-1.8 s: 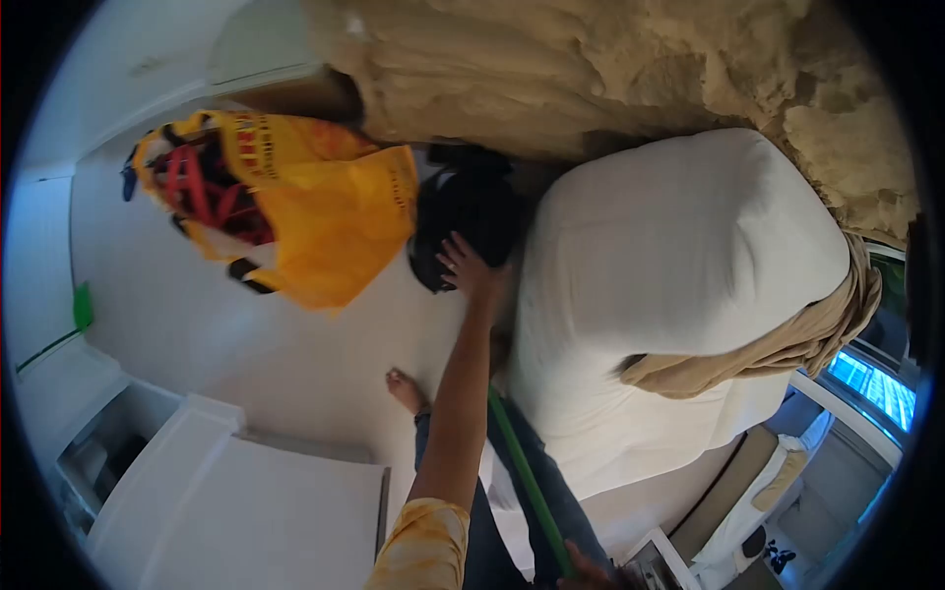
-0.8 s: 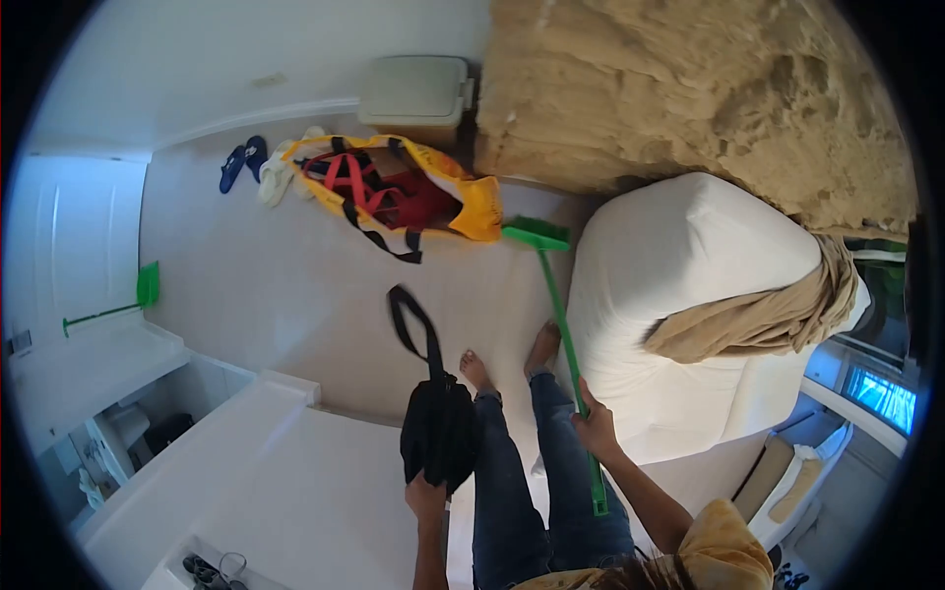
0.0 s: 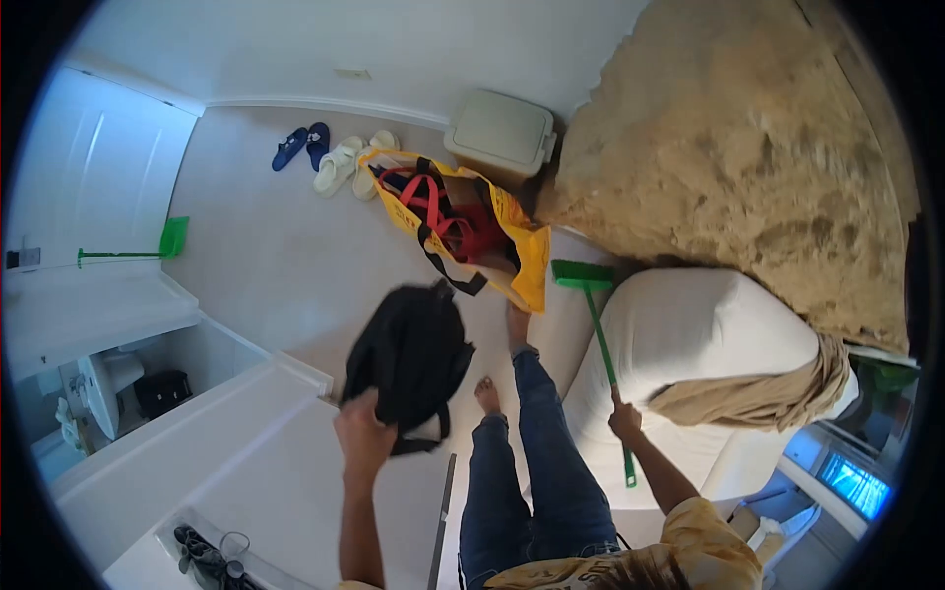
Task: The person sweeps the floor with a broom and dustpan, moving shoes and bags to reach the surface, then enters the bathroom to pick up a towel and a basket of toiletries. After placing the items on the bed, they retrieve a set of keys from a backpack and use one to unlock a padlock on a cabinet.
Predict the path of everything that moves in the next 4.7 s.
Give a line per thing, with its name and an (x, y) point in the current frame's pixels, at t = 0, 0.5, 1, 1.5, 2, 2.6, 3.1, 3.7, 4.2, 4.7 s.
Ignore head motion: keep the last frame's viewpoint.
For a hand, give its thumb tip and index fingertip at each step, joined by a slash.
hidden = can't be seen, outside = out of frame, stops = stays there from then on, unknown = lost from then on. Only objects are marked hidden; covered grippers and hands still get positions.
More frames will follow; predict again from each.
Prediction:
green broom: (604, 351) (611, 320) (592, 282) (474, 381) (536, 427) (515, 396) (612, 371) (594, 275) (376, 249) (332, 258)
black bag with strap: (409, 357) (528, 90) (508, 114) stops
yellow tote bag: (461, 224) (461, 224) (461, 224) (461, 224) (461, 224) (461, 224) (455, 224) (395, 226) (305, 338) (329, 364)
left hand: (395, 413)/(387, 396) (498, 68)/(515, 62) (455, 244)/(438, 228) (421, 524)/(418, 517) (427, 537)/(427, 532) (442, 275)/(459, 285) (469, 189)/(492, 188) (293, 269)/(305, 282) (224, 414)/(238, 435) (246, 472)/(258, 485)
right hand: (614, 417)/(616, 383) (636, 395)/(632, 360) (604, 330)/(608, 301) (461, 402)/(462, 396) (543, 452)/(542, 444) (584, 472)/(565, 432) (653, 460)/(652, 418) (608, 301)/(614, 300) (404, 292)/(402, 279) (358, 290)/(362, 273)

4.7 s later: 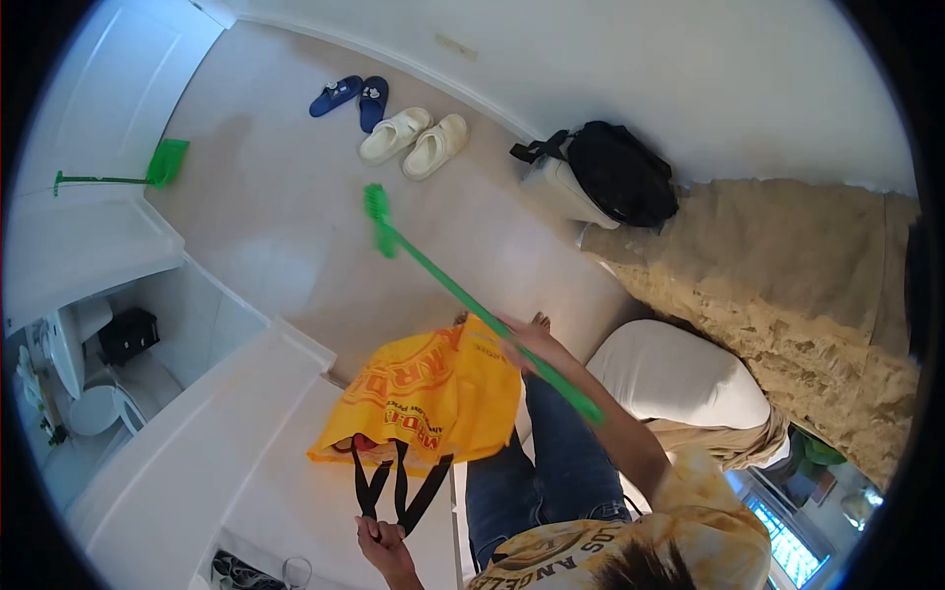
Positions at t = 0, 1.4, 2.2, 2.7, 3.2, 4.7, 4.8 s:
green broom: (465, 298) (674, 415) (369, 362) (468, 424) (328, 388) (192, 292) (187, 313)
yellow tote bag: (425, 395) (563, 275) (516, 283) stops
left hand: (352, 520)/(374, 533) (663, 288)/(661, 284) outside outside outside (325, 580)/outside (288, 565)/(291, 583)
right hand: (506, 347)/(496, 321) (695, 471)/(693, 453) (417, 393)/(399, 365) (483, 426)/(479, 422) (327, 369)/(330, 364) (205, 299)/(209, 289) (197, 313)/(201, 310)

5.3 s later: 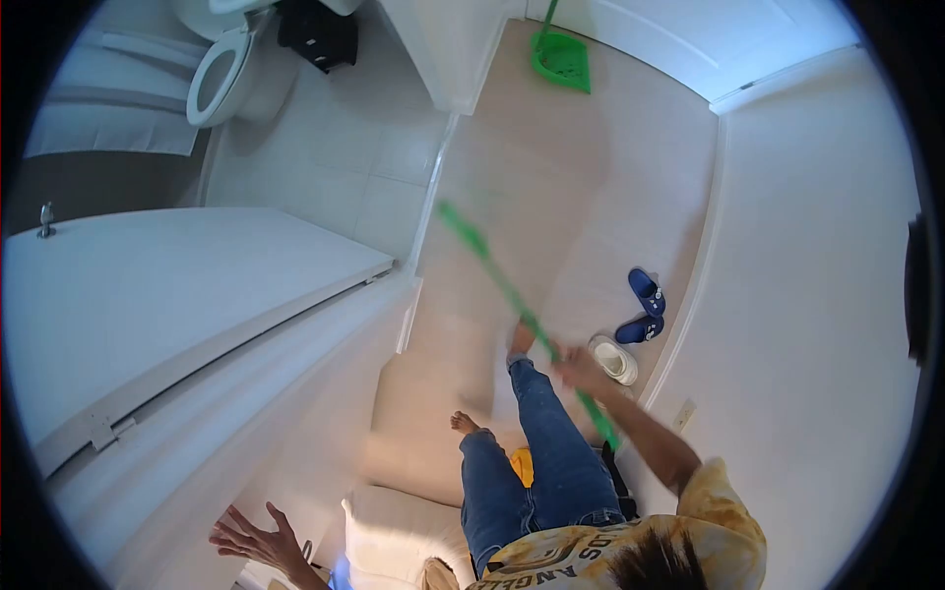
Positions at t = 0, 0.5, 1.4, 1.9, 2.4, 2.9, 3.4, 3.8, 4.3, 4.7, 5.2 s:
green broom: (524, 313) (586, 366) (546, 508) (513, 488) (609, 464) (637, 466) (653, 449) (562, 489) (526, 468) (539, 467) (586, 410)
pair of white slippers: (611, 361) (611, 361) (611, 361) (611, 361) (607, 355) (593, 295) (578, 321) (601, 414) (604, 423) stops
pair of blue slippers: (644, 308) (644, 308) (644, 308) (644, 308) (644, 308) (644, 308) (644, 308) (644, 308) (644, 307) (646, 305) (602, 279)
left hand: (256, 506)/(225, 508) (415, 441)/(411, 416) (587, 380)/(597, 367) (615, 397)/(624, 382) (624, 373)/(630, 363) (612, 318)/(624, 305) (599, 340)/(606, 328) (618, 429)/(626, 415) (648, 329)/(661, 313) (655, 323)/(667, 315) (625, 291)/(637, 289)
right hand: (549, 366)/(550, 350) (592, 463)/(604, 436) (511, 543)/(523, 532) (511, 500)/(502, 497) (601, 471)/(599, 469) (621, 487)/(622, 479) (637, 472)/(642, 460) (540, 532)/(546, 529) (519, 494)/(512, 493) (534, 480)/(528, 480) (589, 403)/(585, 402)

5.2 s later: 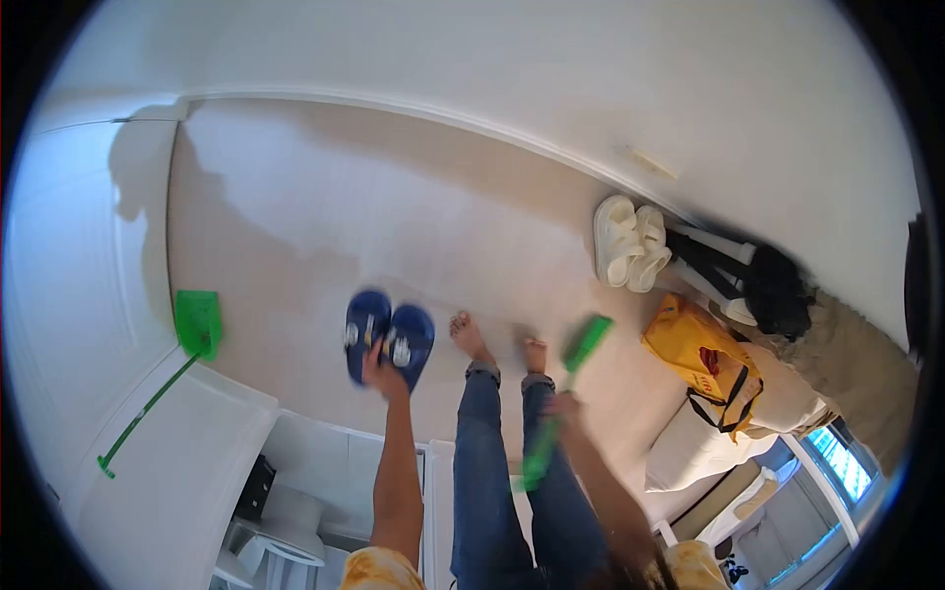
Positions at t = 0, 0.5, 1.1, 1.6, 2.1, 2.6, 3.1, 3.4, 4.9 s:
green broom: (561, 398) (584, 402) (559, 308) (544, 300) (437, 337) (511, 451) (341, 432) (278, 290) (113, 204)
pair of blue slippers: (388, 341) (381, 511) (446, 428) (562, 248) (550, 212) stops
left hand: (385, 354)/(379, 336) (377, 525)/(371, 513) (443, 459)/(437, 440) (522, 337)/(512, 333) (412, 510)/(412, 505) (388, 548)/(391, 539) (387, 560)/(391, 552) (317, 518)/(314, 509) (116, 437)/(126, 447)
right hand: (553, 393)/(551, 394) (569, 417)/(577, 383) (546, 289)/(546, 289) (525, 332)/(523, 280) (414, 342)/(418, 309) (506, 443)/(505, 440) (347, 456)/(346, 432) (266, 283)/(269, 278) (109, 218)/(118, 200)

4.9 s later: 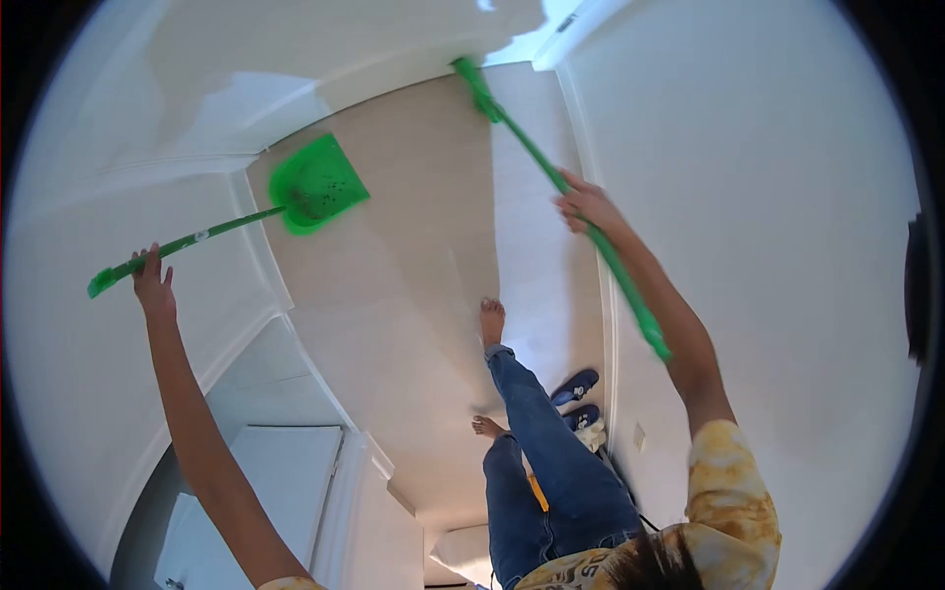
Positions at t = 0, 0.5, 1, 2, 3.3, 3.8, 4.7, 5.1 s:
green broom: (565, 189) (386, 258) (403, 263) (433, 286) (446, 278) (357, 186) (339, 319) (265, 220)
green long-handled dustpan: (295, 199) (294, 200) (289, 200) (308, 334) (330, 370) (347, 384) (361, 393) (340, 367)
left hand: (152, 247)/(140, 251) (139, 246)/(131, 241) (139, 257)/(139, 254) (221, 518)/(217, 519) (348, 581)/(349, 580) (347, 549)/(353, 549) (358, 550)/(362, 548) (297, 501)/(303, 504)
right hand: (560, 204)/(556, 173) (375, 266)/(382, 232) (390, 270)/(405, 244) (446, 292)/(444, 290) (480, 292)/(460, 274) (367, 189)/(362, 193) (343, 322)/(348, 318) (264, 212)/(267, 208)

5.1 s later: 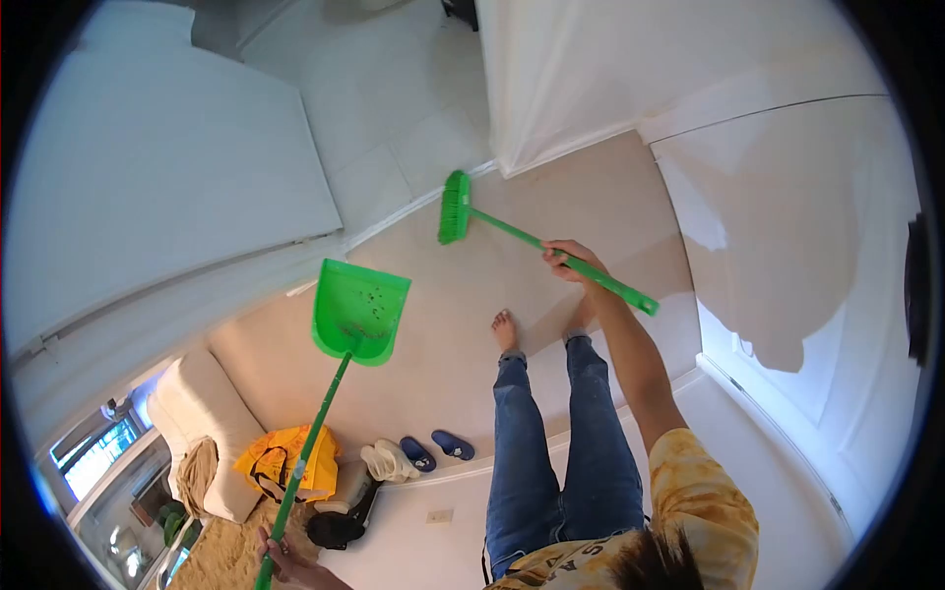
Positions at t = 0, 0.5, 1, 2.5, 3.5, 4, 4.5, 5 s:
green broom: (534, 243) (665, 214) (698, 279) (632, 280) (662, 280) (666, 362) (607, 360) (569, 307)
green long-handled dustpan: (353, 336) (509, 295) (603, 242) (642, 237) (628, 257) (609, 254) (602, 268) (583, 268)
left hand: (267, 543)/(264, 540) (382, 473)/(376, 472) (504, 329)/(496, 328) (582, 289)/(588, 284) (551, 308)/(556, 304) (521, 302)/(520, 300) (511, 291)/(512, 291) (492, 280)/(493, 280)
right hand: (545, 240)/(553, 249) (674, 212)/(679, 219) (712, 306)/(699, 295) (628, 299)/(637, 272) (647, 289)/(659, 272) (655, 385)/(664, 367) (599, 385)/(609, 362) (551, 320)/(569, 306)

